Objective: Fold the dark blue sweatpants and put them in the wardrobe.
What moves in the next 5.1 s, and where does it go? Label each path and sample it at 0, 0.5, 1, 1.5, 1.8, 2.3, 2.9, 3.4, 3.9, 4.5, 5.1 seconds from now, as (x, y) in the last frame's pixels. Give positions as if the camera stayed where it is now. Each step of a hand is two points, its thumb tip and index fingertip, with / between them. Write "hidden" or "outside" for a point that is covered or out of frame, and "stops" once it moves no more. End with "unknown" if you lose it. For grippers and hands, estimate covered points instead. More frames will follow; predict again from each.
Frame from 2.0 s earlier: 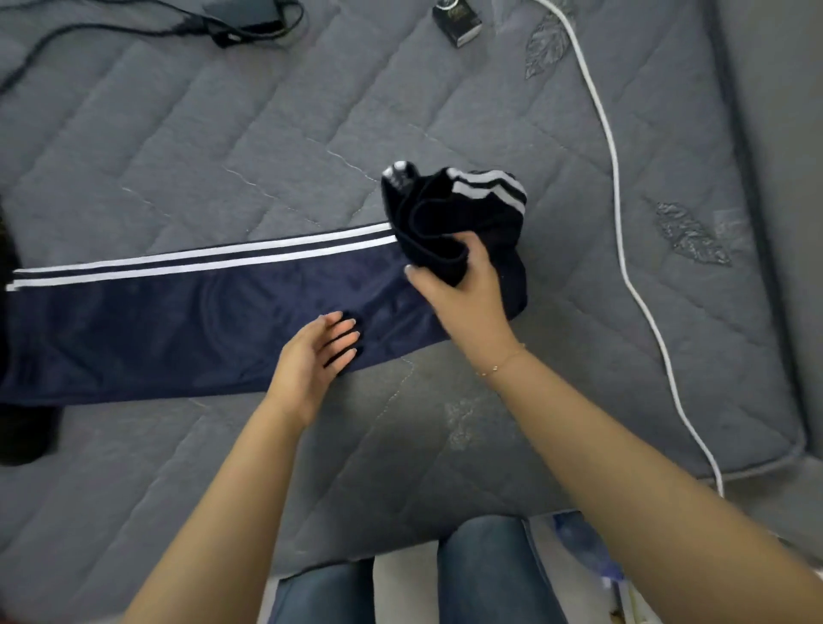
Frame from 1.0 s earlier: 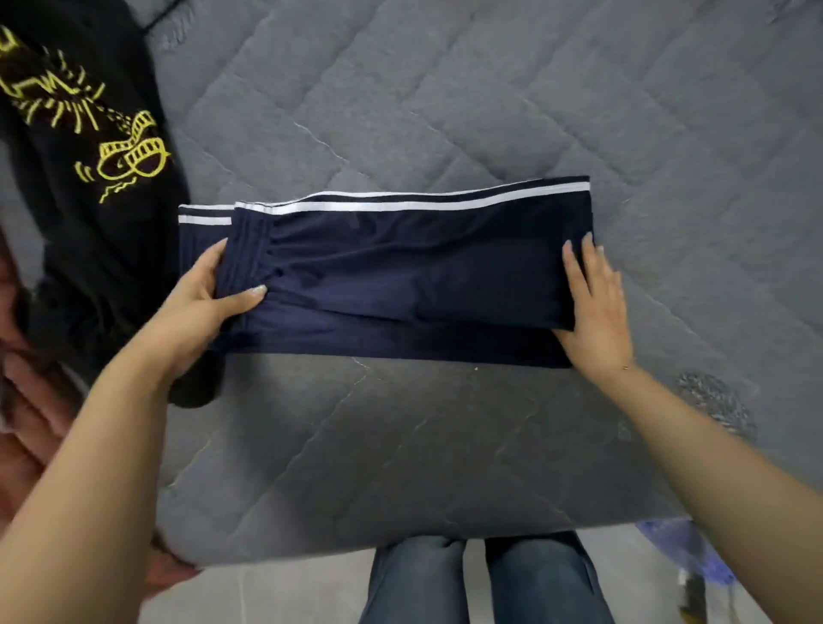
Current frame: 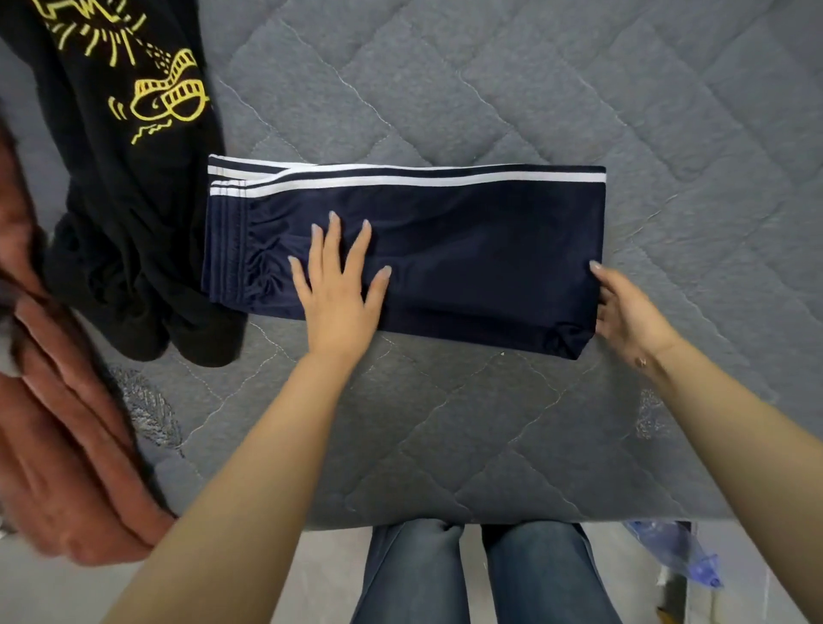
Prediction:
dark blue sweatpants with white stripes: (418, 255) (415, 239) (297, 244) (316, 231) (358, 279) (451, 364) (444, 362) (439, 359) outside hidden hidden
left hand: (386, 267)/(360, 222) (285, 235)/(286, 214) (225, 275)/(196, 264) (240, 229)/(199, 217) (293, 248)/(282, 249) (400, 308)/(394, 306) (390, 312)/(350, 300) (433, 396)/(426, 390) outside unknown
right hand: (586, 265)/(567, 268) (488, 222)/(460, 205) (230, 237)/(247, 196) (353, 219)/(380, 220) (393, 290)/(407, 285) (509, 353)/(521, 312) (478, 299)/(497, 295) (459, 307)/(458, 301) outside/(302, 576) unknown

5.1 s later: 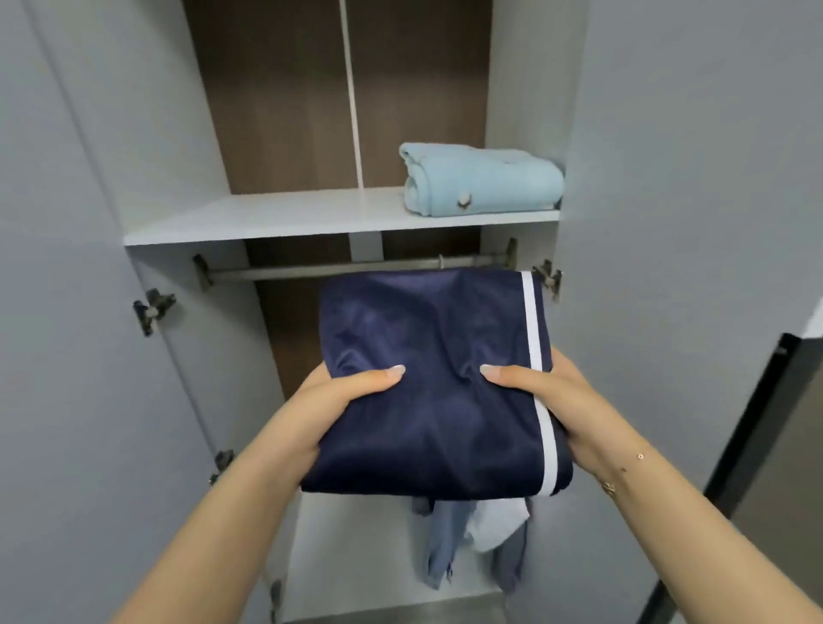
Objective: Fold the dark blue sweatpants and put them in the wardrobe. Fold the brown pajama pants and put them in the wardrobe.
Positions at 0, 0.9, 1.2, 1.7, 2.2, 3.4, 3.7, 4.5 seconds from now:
dark blue sweatpants with white stripes: (437, 383) (478, 129) (482, 136) (482, 136) (482, 136) (482, 136) hidden hidden
left hand: (411, 373)/(390, 349) (462, 137)/(458, 147) (458, 99)/(449, 63) (469, 159)/(460, 157) (455, 122)/(446, 104) unknown
right hand: (482, 373)/(489, 332) (497, 152)/(511, 155) (493, 104)/(495, 93) (474, 151)/(473, 149) (485, 121)/(493, 99) unknown

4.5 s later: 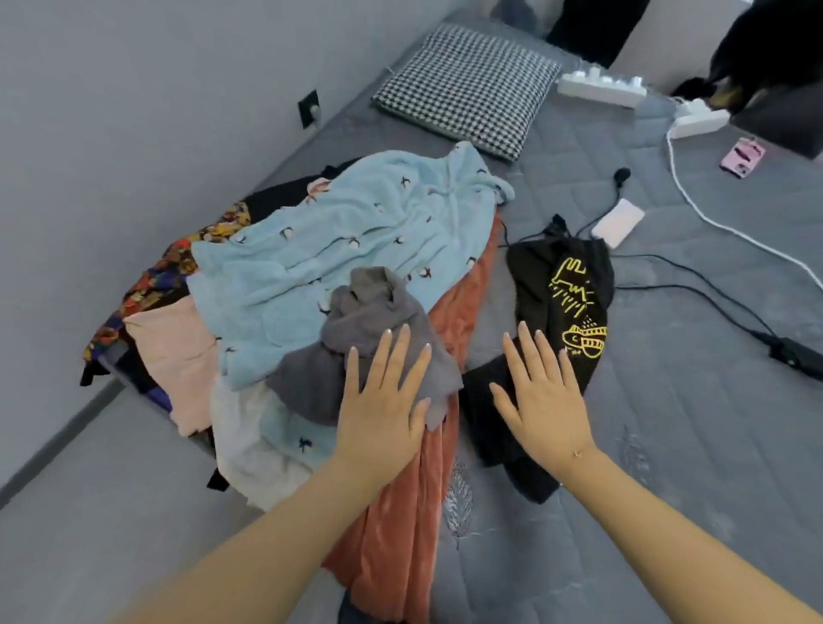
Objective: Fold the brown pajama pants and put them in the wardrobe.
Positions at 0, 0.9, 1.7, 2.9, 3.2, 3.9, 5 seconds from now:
brown fleece pajama pants: (418, 463) (420, 397) (442, 446) (633, 574) (719, 583) (718, 614) outside
gray garment: (358, 341) (332, 322) (345, 347) (345, 347) (345, 347) hidden hidden
left hand: (423, 401)/(420, 346) (355, 331)/(359, 333) (500, 402)/(477, 371) (659, 531)/(635, 501) (792, 577)/(780, 564) (795, 582)/(766, 570) outside
right hand: (493, 381)/(510, 333) (435, 354)/(454, 344) (504, 477)/(497, 453) outside/(783, 621) outside outside outside

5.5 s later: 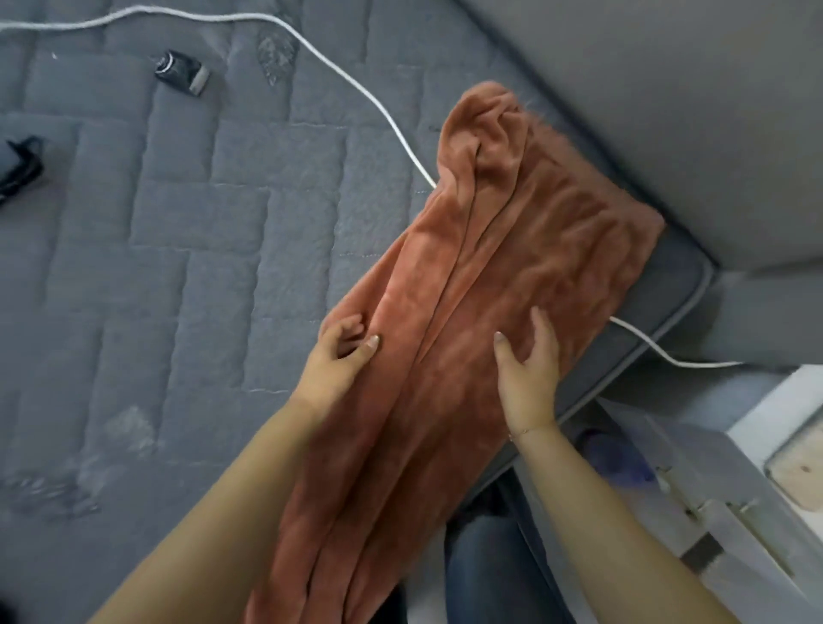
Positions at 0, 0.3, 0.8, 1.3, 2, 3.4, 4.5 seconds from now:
brown fleece pajama pants: (444, 341) (393, 418) (355, 449) (275, 381) (115, 401) (308, 493) (242, 461)
left hand: (377, 340)/(365, 319) (293, 497)/(289, 463) (231, 547)/(216, 555) (54, 456)/(27, 455) outside outside outside
right hand: (499, 331)/(537, 304) (376, 468)/(409, 422) (338, 510)/(359, 468) (185, 510)/(225, 479) (67, 487)/(90, 485) (355, 615)/(375, 588) (285, 534)/(300, 524)

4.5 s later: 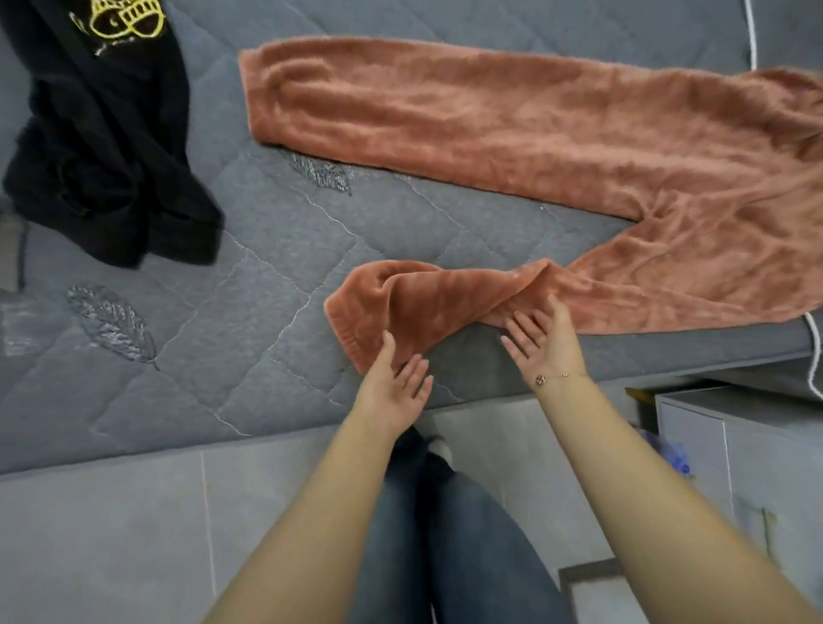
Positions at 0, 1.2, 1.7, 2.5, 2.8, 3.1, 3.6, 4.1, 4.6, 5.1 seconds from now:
brown fleece pajama pants: (592, 206) (563, 64) (536, 65) (505, 101) (499, 141) (451, 223) (426, 244) (407, 255) (452, 235) (544, 218)
left hand: (396, 330)/(419, 349) (326, 97)/(291, 104) (291, 81)/(292, 81) (299, 87)/(312, 95) (259, 188)/(268, 189) (204, 314)/(207, 304) (169, 323)/(126, 329) (151, 315)/(141, 316) (361, 296)/(325, 235) (590, 226)/(588, 176)
right hand: (544, 294)/(524, 305) (491, 83)/(486, 69) (470, 149)/(448, 116) (521, 154)/(503, 180) (485, 201)/(482, 207) (428, 293)/(432, 309) (377, 260)/(380, 247) (341, 197)/(359, 200) (435, 221)/(423, 208) (696, 214)/(664, 234)

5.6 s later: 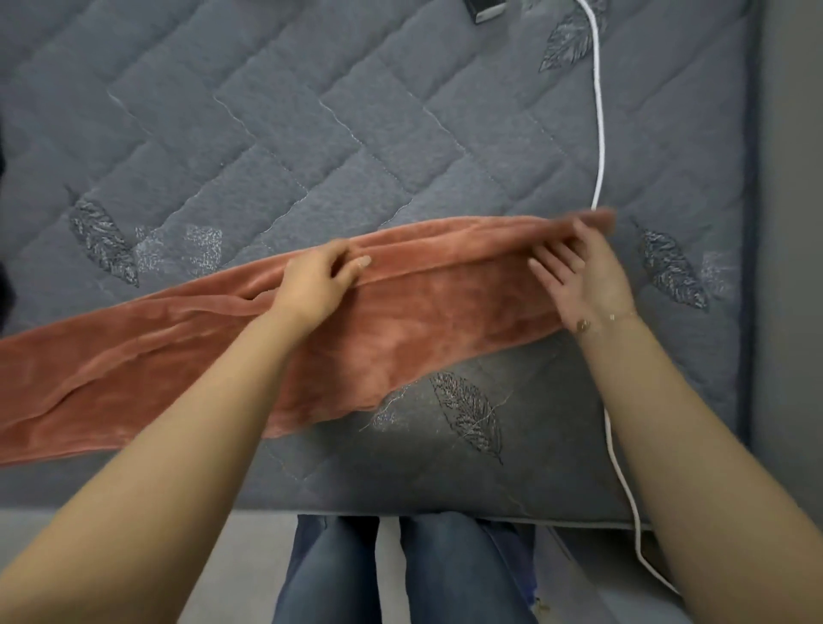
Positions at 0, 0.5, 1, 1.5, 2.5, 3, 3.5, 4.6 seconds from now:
brown fleece pajama pants: (328, 335) (312, 327) (313, 333) (311, 335) (354, 323) (309, 329) (164, 372) (134, 372)
left hand: (365, 257)/(362, 261) (365, 414)/(349, 409) (379, 394)/(385, 405) (373, 416)/(370, 426) (439, 294)/(428, 248) (361, 277)/(364, 261) outside/(80, 356) outside
right hand: (567, 224)/(560, 231) (508, 355)/(506, 358) (549, 265)/(535, 264) (542, 294)/(534, 290) (581, 267)/(554, 264) (518, 246)/(517, 228) (56, 451)/(74, 381) (153, 382)/(151, 341)

